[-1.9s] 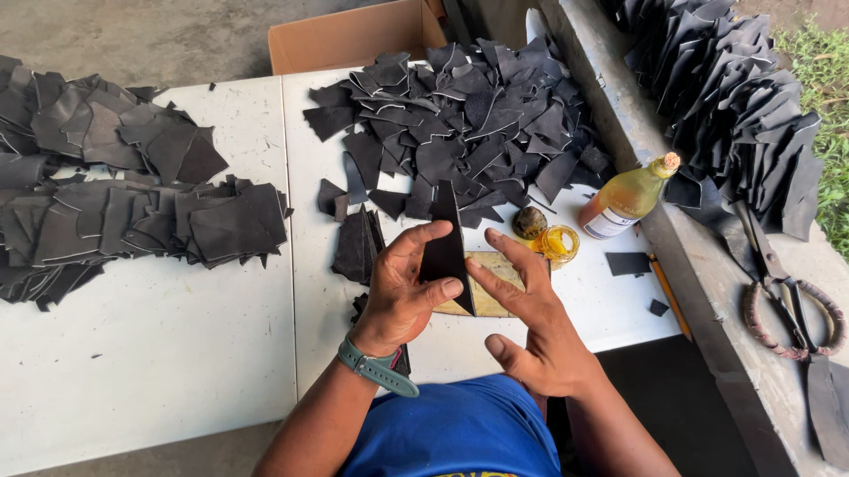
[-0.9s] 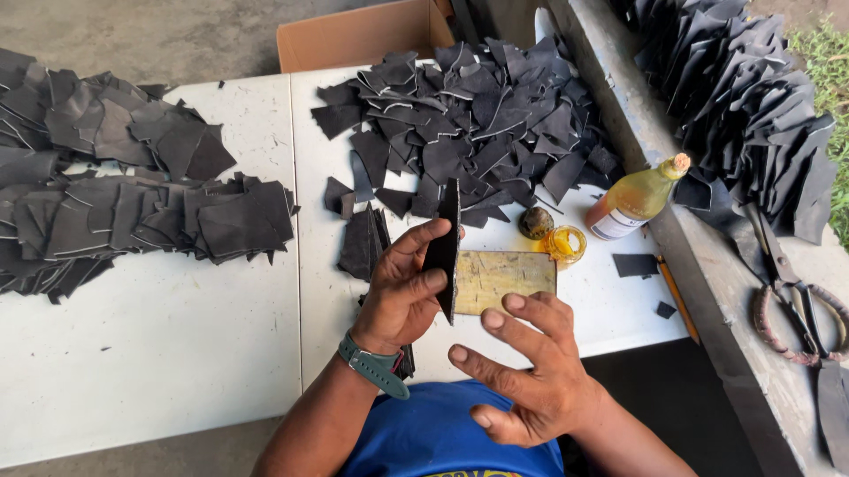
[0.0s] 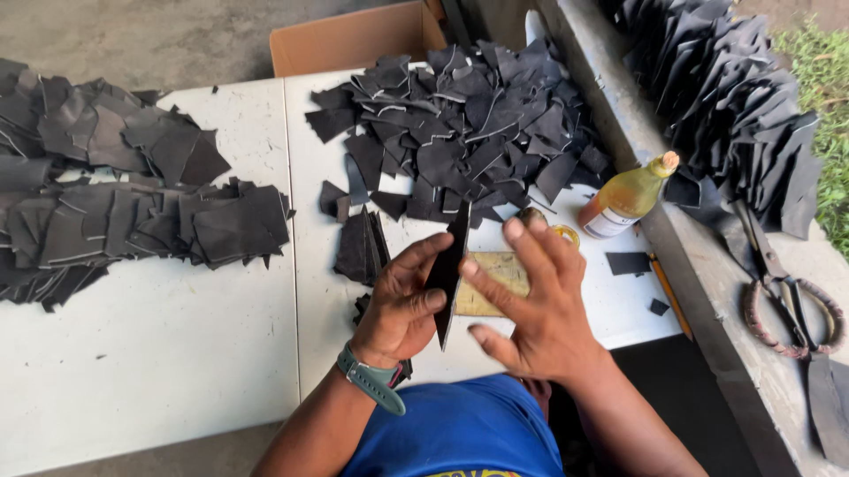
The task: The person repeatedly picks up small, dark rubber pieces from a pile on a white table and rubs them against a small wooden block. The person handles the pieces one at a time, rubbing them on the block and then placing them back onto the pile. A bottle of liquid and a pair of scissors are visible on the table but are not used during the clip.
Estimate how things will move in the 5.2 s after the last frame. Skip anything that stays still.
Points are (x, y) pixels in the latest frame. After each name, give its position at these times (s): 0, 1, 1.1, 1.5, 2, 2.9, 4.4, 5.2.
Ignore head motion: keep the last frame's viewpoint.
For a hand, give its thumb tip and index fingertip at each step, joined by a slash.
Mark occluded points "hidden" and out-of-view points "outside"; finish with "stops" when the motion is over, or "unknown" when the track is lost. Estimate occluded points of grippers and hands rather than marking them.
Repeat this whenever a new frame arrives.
dark triangular rubber piece: (448, 272) (438, 275) (422, 263) (385, 264) (382, 327) hidden hidden hidden
dark rubber piece with pointed corners: hidden hidden hidden hidden hidden hidden (459, 279) (441, 317)
left hand: (442, 296)/(449, 237) (438, 291)/(439, 239) (423, 268)/(420, 232) (377, 270)/(363, 232) (362, 339)/(364, 345) (549, 183)/(531, 153) (456, 288)/(458, 256) (453, 286)/(463, 255)
right hand: (471, 330)/(470, 270) (495, 344)/(474, 292) (520, 324)/(508, 265) (513, 314)/(516, 255) (504, 309)/(504, 258) (559, 277)/(599, 223) (583, 284)/(572, 249) (512, 322)/(490, 254)

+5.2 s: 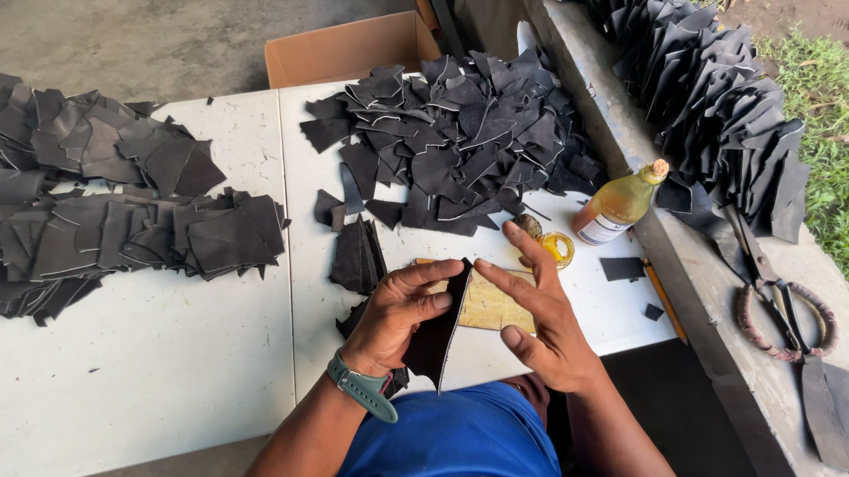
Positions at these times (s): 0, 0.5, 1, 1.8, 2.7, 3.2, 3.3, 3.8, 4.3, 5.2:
dark rubber piece with pointed corners: (436, 330) (433, 332) (428, 318) (433, 274) (431, 263) (437, 284) (435, 287) (443, 308) (444, 316) (335, 289)
left hand: (448, 299)/(457, 268) (444, 299)/(454, 269) (434, 282)/(438, 260) (436, 303)/(435, 256) (433, 295)/(435, 238) (433, 304)/(440, 258) (432, 302)/(438, 260) (444, 320)/(448, 270) (445, 333)/(454, 279) (334, 293)/(322, 283)
right hand: (506, 334)/(484, 266) (500, 342)/(480, 285) (470, 408)/(461, 352) (477, 345)/(453, 280) (470, 376)/(454, 319) (476, 378)/(453, 328) (481, 371)/(464, 312) (477, 346)/(466, 294) (494, 328)/(479, 274) (516, 349)/(514, 296)

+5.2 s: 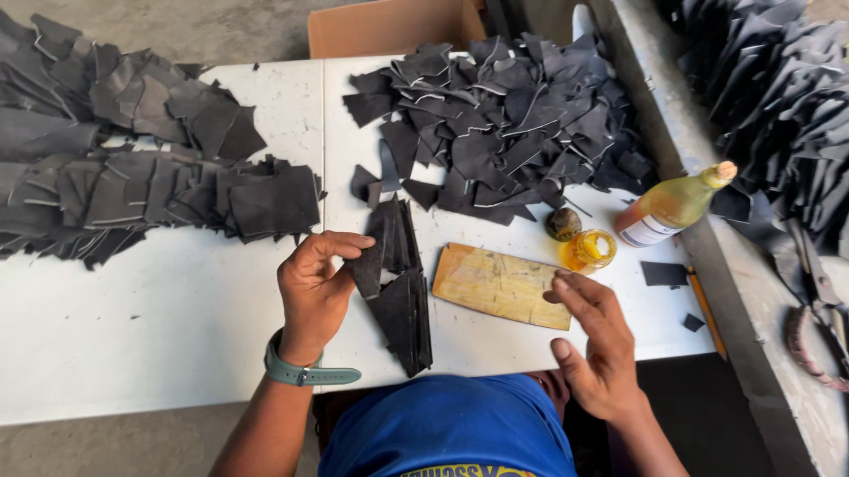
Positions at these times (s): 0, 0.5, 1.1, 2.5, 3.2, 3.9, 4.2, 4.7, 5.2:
dark rubber piece with pointed corners: (370, 258) (397, 312) (395, 321) stops
dark tapered rubber piece with jagged end: (401, 144) (401, 144) (401, 144) (420, 136) (485, 247) (485, 250) (485, 256) (523, 284) (474, 235)
flat yellowish wooden block: (503, 286) (503, 286) (503, 286) (505, 288) (505, 254) (505, 238) (508, 247) (494, 248) (504, 250)
left hand: (368, 263)/(359, 251) (376, 326)/(387, 326) (394, 214)/(393, 209) (393, 134)/(383, 126) (469, 266)/(448, 242) (458, 237)/(467, 227) (468, 247)/(473, 228) (454, 224)/(465, 224) (467, 245)/(464, 208)
right hand: (553, 338)/(556, 283) (540, 323)/(543, 271) (515, 319)/(522, 271) (504, 278)/(523, 205) (518, 232)/(560, 167) (521, 284)/(576, 217) (504, 278)/(546, 216) (535, 276)/(554, 171) (549, 251)/(560, 159)

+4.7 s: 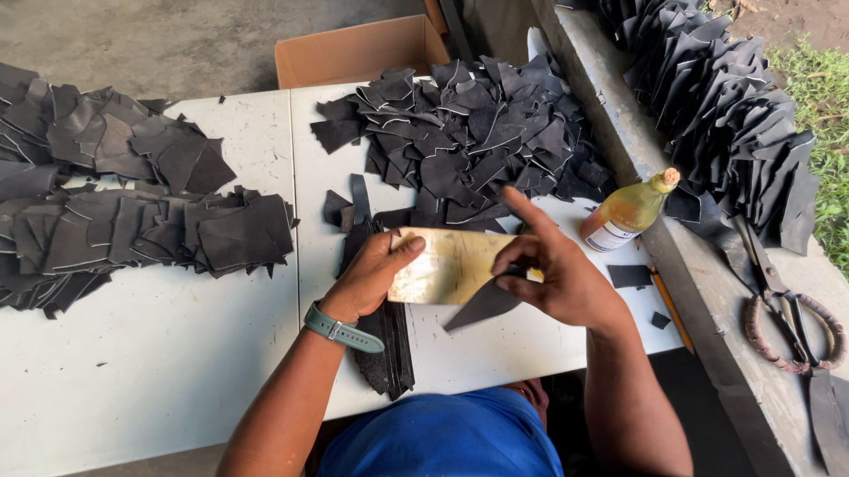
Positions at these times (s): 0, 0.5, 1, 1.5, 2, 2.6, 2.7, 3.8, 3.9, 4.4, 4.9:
dark tapered rubber piece with jagged end: (488, 299) (441, 256) (445, 253) (434, 240) (445, 264) (428, 287) (434, 293) (452, 311) (453, 312) (453, 309) (442, 311)
left hand: (422, 246)/(434, 246) (437, 265)/(431, 231) (448, 271)/(423, 229) (435, 251)/(419, 214) (433, 260)/(428, 227) (433, 273)/(420, 255) (434, 278)/(424, 261) (450, 298)/(458, 264) (449, 298)/(457, 265) (450, 295)/(457, 260) (439, 297)/(435, 259)
right hand: (502, 291)/(509, 191) (514, 265)/(515, 178) (507, 255)/(508, 179) (558, 257)/(564, 211) (546, 282)/(555, 260) (571, 300)/(571, 272) (570, 296)/(576, 262) (498, 330)/(482, 279) (503, 323)/(490, 271) (494, 361)/(485, 323) (563, 279)/(565, 255)

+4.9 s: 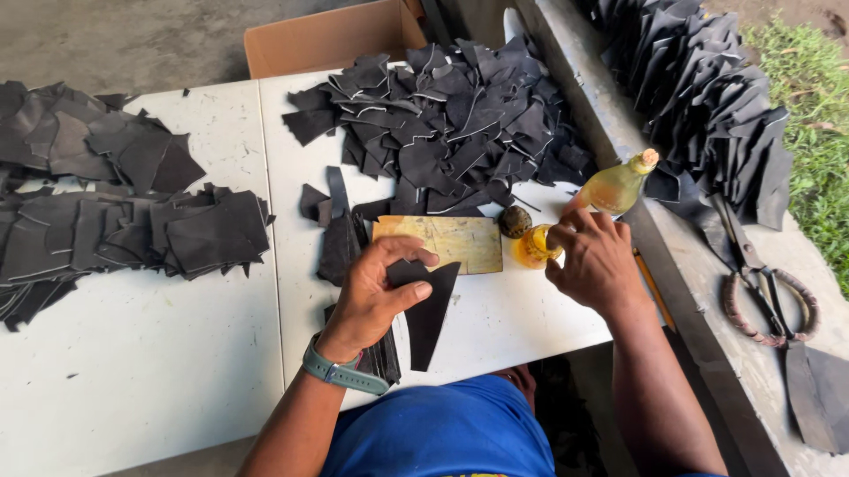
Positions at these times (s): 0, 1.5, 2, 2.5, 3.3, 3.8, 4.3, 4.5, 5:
dark tapered rubber piece with jagged end: (427, 303) (424, 255) (415, 243) (419, 243) (426, 256) (427, 261) (431, 274) (431, 288) (428, 279)
left hand: (425, 289)/(420, 250) (438, 287)/(438, 243) (436, 276)/(424, 219) (423, 273)/(419, 209) (422, 285)/(427, 228) (422, 286)/(427, 230) (425, 305)/(432, 245) (425, 321)/(436, 257) (426, 311)/(432, 249)
right hand: (551, 265)/(553, 241) (518, 290)/(457, 241) (482, 329)/(447, 260) (467, 354)/(459, 292) (464, 401)/(437, 351) (448, 375)/(440, 324) (455, 339)/(453, 282) (463, 316)/(462, 257) (459, 370)/(441, 314)

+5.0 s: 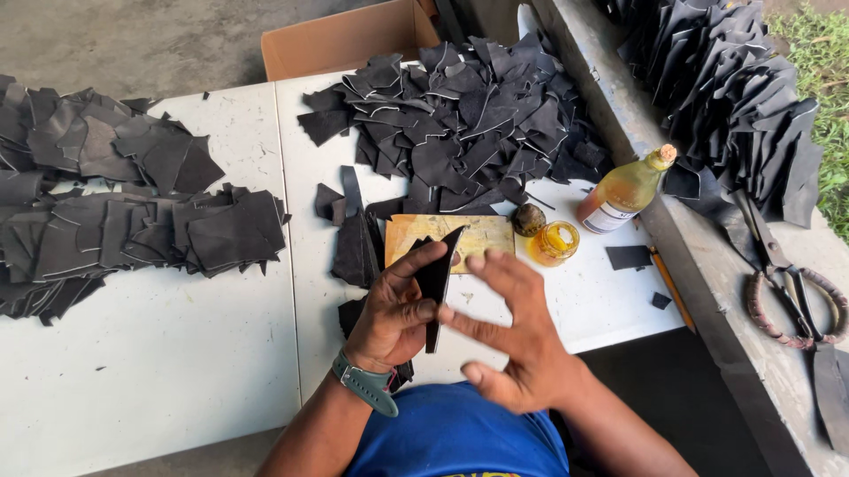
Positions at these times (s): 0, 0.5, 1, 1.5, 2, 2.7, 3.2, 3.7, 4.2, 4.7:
dark tapered rubber piece with jagged end: (435, 278) (408, 254) (338, 250) (352, 251) hidden hidden (340, 250) stops
small dark tapered rubber piece: hidden hidden hidden hidden hidden (447, 185) (444, 243) (448, 243) (445, 254) (439, 243)
left hand: (433, 309)/(439, 249) (420, 274)/(389, 210) (329, 259)/(326, 259) (312, 262)/(337, 266) (394, 192)/(383, 187) (429, 188)/(424, 180) (433, 235)/(423, 215) (440, 230)/(438, 214) (436, 245)/(434, 208) (430, 227)/(423, 206)
right hand: (466, 368)/(447, 313) (486, 362)/(477, 308) (499, 326)/(503, 273) (487, 322)/(489, 277) (490, 321)/(496, 278) (557, 264)/(556, 240) (554, 267)/(554, 246) (575, 283)/(570, 250) (527, 291)/(546, 232) (446, 293)/(479, 219)

